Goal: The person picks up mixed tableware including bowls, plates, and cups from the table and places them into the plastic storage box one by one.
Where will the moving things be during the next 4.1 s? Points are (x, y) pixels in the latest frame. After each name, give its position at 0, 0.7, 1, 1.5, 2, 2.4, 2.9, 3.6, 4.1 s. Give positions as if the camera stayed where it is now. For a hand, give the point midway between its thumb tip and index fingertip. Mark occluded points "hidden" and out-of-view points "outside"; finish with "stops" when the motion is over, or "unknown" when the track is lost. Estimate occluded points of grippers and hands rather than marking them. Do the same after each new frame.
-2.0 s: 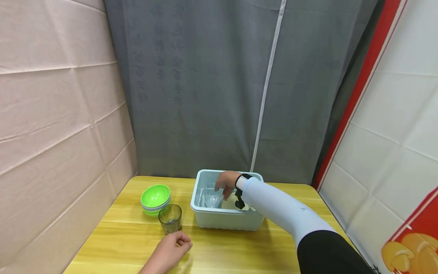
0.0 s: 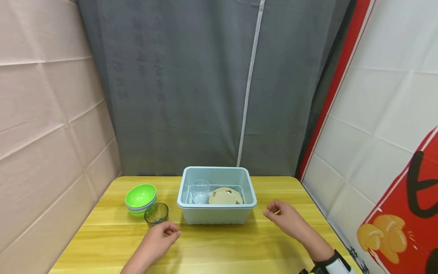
smoky gray glass cup: (157, 214) (157, 214) (157, 214) (157, 214) (159, 218) (159, 220) (177, 231) (212, 242) (219, 242)
left hand: (178, 235) (158, 221) (145, 211) (146, 212) (146, 214) (148, 216) (167, 226) (203, 233) (211, 234)
right hand: (266, 214) (264, 222) (265, 223) (264, 225) (265, 227) (262, 229) (246, 231) (223, 233) (224, 236)

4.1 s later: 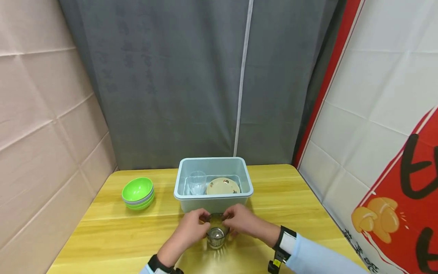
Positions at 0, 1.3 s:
smoky gray glass cup: (216, 232) (229, 215)
left hand: (209, 224) (185, 226)
right hand: (222, 226) (232, 208)

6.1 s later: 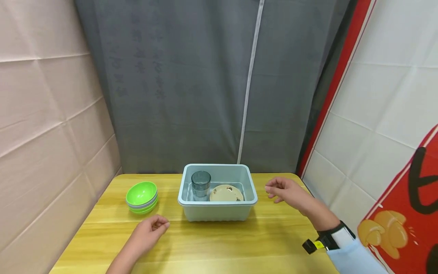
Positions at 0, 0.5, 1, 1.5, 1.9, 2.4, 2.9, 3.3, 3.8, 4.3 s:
left hand: (167, 226) (167, 226) (165, 226) (130, 198) (123, 191) (125, 193) (125, 194) (124, 192) (124, 190) (121, 186)
right hand: (267, 190) (269, 211) (269, 217) (268, 219) (267, 221) (266, 223) stops

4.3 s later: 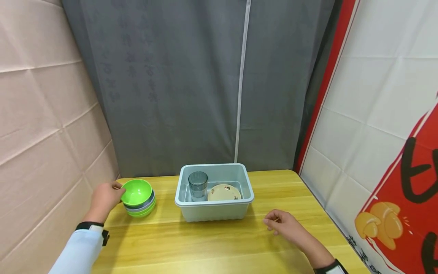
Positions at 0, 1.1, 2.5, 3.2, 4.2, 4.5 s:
green plastic bowl: (136, 193) (157, 200) (217, 228) (220, 228) (226, 192) (224, 179)
left hand: (119, 190) (147, 196) (204, 223) (207, 225) (181, 227) (175, 234)
right hand: (265, 222) (259, 215) (228, 221) (230, 225) (235, 187) (232, 175)

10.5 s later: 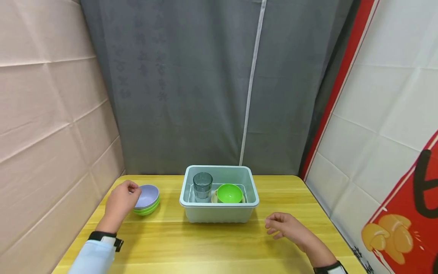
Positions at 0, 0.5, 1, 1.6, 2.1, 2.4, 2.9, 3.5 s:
lavender plastic bowl: (146, 196) (146, 196) (144, 196) (143, 195) (140, 195) (138, 195) (150, 200) (173, 211)
left hand: (135, 191) (127, 195) (128, 198) (125, 194) (122, 193) (121, 192) (135, 195) (161, 206)
right hand: (266, 225) (267, 226) (268, 228) (269, 230) (271, 227) (277, 222) (275, 220) (263, 222)

